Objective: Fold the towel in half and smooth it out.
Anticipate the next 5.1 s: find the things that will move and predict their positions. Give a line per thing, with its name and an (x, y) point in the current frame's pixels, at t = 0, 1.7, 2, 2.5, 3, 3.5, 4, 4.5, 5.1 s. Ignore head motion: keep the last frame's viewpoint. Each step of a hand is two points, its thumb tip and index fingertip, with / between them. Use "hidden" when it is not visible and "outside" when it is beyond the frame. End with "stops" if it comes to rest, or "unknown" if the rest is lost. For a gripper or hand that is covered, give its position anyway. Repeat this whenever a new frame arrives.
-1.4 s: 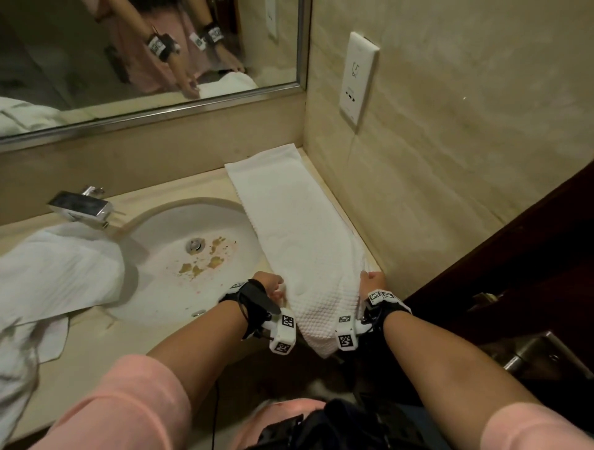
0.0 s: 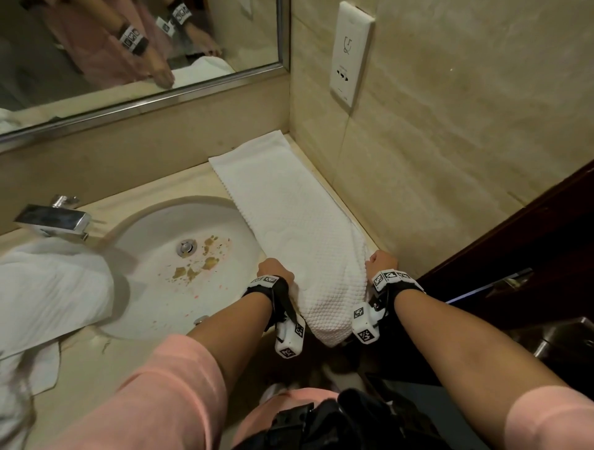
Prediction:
right hand: (373, 260)/(374, 265) (375, 262)/(383, 259) (362, 244)/(360, 248) (361, 235)/(359, 246) (374, 276)/(373, 273) (373, 273)/(372, 264) (363, 267)/(364, 261) (368, 256)/(373, 254) (369, 254)/(372, 256)

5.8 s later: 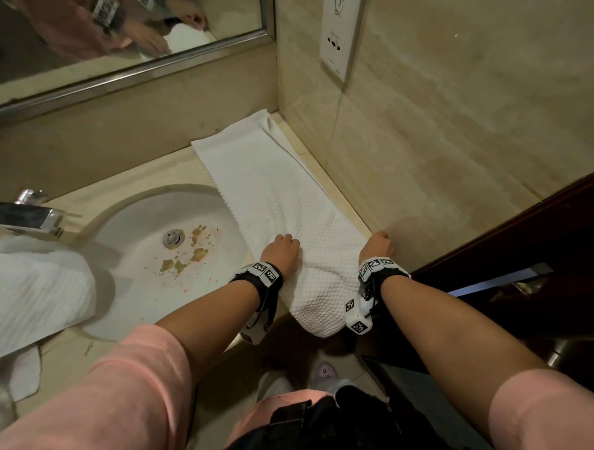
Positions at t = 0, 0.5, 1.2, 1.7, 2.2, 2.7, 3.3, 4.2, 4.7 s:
white textured hand towel: (285, 215) (286, 217) (287, 219) (286, 219) (283, 224) (287, 226) (287, 231) (291, 242) (292, 248)
left hand: (292, 256)/(293, 247) (270, 252)/(274, 247) (290, 310)/(286, 308) (280, 290)/(285, 299) (262, 305)/(262, 313) (272, 322)/(271, 328) (292, 330)/(288, 320) (298, 345)/(292, 338) (294, 345)/(281, 347)
right hand: (377, 246)/(382, 241) (370, 248)/(378, 243) (367, 261)/(368, 275) (364, 263)/(367, 265) (366, 289)/(366, 286) (351, 306)/(354, 313) (355, 307)/(359, 314) (378, 322)/(388, 333) (382, 327)/(393, 340)

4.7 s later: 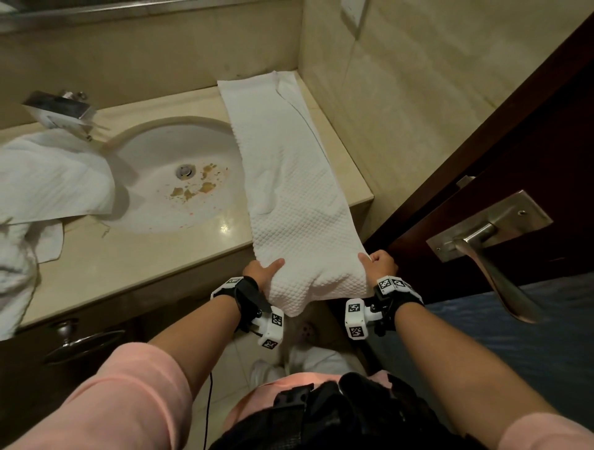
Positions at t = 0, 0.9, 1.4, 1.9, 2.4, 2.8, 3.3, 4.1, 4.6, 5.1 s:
white textured hand towel: (292, 187) (290, 194) (288, 185) (282, 168) (282, 168) (284, 168) (289, 163) stops
left hand: (284, 258)/(271, 265) (277, 298)/(273, 295) unknown
right hand: (362, 255)/(370, 264) (350, 281)/(355, 281) (349, 279)/(354, 277) (323, 180)/(318, 178) (295, 107)/(295, 109) (273, 80)/(267, 79) (280, 83)/(285, 81) (294, 85)/(289, 74) (292, 80)/(277, 76) (287, 74)/(287, 71)

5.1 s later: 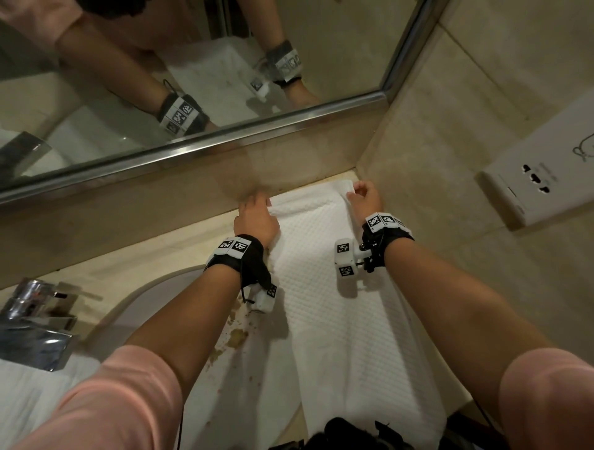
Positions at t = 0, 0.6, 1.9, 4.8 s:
left hand: (266, 218)/(267, 205) (269, 198)/(256, 198) (251, 212)/(252, 199) (284, 291)/(286, 302)
right hand: (349, 194)/(349, 189) (351, 187)/(351, 187) (357, 184)/(357, 184) (387, 255)/(393, 252)

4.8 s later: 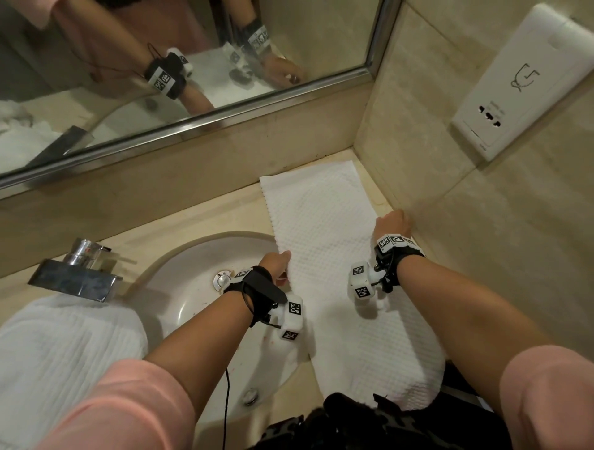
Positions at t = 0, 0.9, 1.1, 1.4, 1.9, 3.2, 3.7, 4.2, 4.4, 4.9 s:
white textured hand towel: (343, 283) (343, 291) (352, 305) (365, 324) (363, 317) (376, 371) (401, 421) outside outside outside
left hand: (291, 253)/(293, 264) (320, 322)/(314, 327) (330, 362)/(324, 365) (342, 418)/(334, 424) (345, 432)/(338, 442) outside outside outside outside outside
right hand: (383, 219)/(390, 217) (403, 319)/(412, 310) (412, 343)/(424, 335) (421, 370)/(445, 363) (413, 380)/(428, 375) (454, 439)/(459, 439) outside/(467, 448) outside outside outside

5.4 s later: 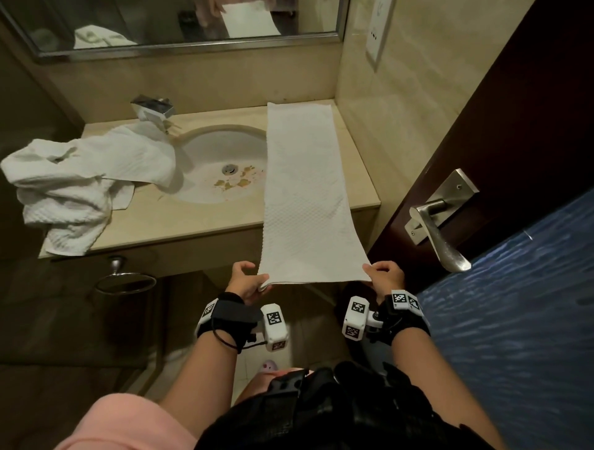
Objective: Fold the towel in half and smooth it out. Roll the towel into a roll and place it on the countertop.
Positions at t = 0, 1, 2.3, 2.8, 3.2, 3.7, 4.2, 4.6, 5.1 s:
white textured hand towel: (307, 195) (303, 183) (300, 185) (300, 187) (298, 181) (300, 183) (301, 181) (300, 178) (299, 175)
left hand: (268, 278)/(257, 266) (259, 253)/(262, 253) (253, 256)/(253, 259) (261, 257)/(260, 263) (304, 259)/(301, 251) (291, 260)/(306, 239) (312, 256)/(307, 247) (310, 254)/(305, 249) (298, 240)/(300, 229)
right hand: (364, 266)/(370, 267) (354, 251)/(355, 248) unknown

